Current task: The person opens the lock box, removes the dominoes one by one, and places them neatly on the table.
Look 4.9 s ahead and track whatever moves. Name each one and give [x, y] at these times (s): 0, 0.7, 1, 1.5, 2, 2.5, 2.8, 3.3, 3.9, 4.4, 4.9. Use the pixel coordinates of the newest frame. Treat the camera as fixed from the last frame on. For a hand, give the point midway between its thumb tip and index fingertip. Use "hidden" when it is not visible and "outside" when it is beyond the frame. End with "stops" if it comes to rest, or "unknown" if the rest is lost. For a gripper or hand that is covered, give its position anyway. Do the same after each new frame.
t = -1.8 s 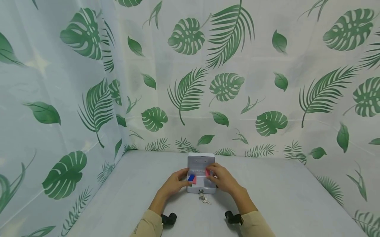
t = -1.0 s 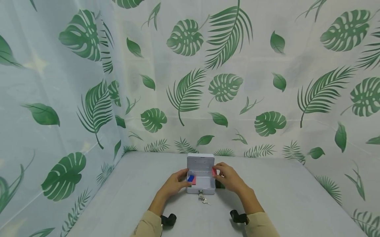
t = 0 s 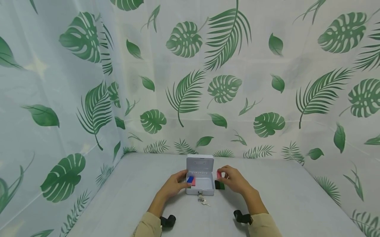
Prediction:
pink domino: [219, 176] [222, 178] [223, 180] [224, 181] [225, 182] stops
right hand: [224, 175] [227, 177] [228, 179] [229, 180] [230, 181] stops

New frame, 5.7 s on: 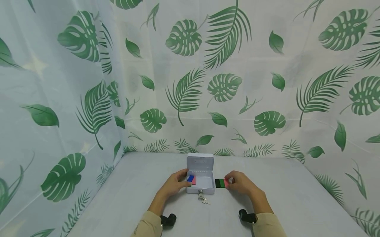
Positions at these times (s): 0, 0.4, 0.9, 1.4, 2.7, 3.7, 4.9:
right hand: [232, 183] [231, 183] [231, 183] [230, 179] [218, 174] [211, 171] [204, 174]

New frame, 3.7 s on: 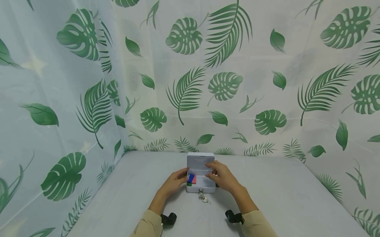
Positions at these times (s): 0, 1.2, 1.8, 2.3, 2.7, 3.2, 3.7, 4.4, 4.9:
right hand: [212, 170] [204, 173] [202, 175] [202, 181] [202, 185] [202, 185] [203, 185] [204, 186] [200, 184]

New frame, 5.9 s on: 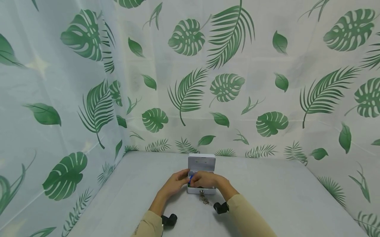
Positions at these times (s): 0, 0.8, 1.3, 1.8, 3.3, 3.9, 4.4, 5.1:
pink domino: hidden hidden hidden [195, 182] [205, 173] [209, 177] [215, 177] [222, 177]
right hand: [198, 186] [199, 180] [200, 182] [200, 181] [210, 173] [213, 177] [220, 177] [226, 177]

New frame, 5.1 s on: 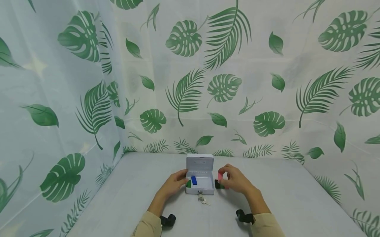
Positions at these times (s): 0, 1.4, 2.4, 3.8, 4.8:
pink domino: [220, 177] [230, 183] stops
right hand: [224, 176] [235, 183] [235, 184] [236, 183] [226, 173]

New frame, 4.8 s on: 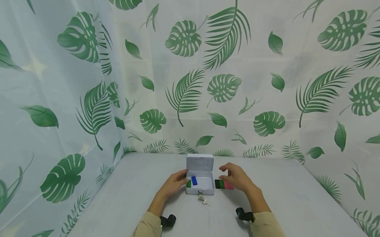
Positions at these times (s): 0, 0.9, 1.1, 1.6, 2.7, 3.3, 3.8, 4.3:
right hand: [226, 173] [215, 169] [213, 170] [211, 171] [204, 176] [202, 178] [200, 178] [199, 179]

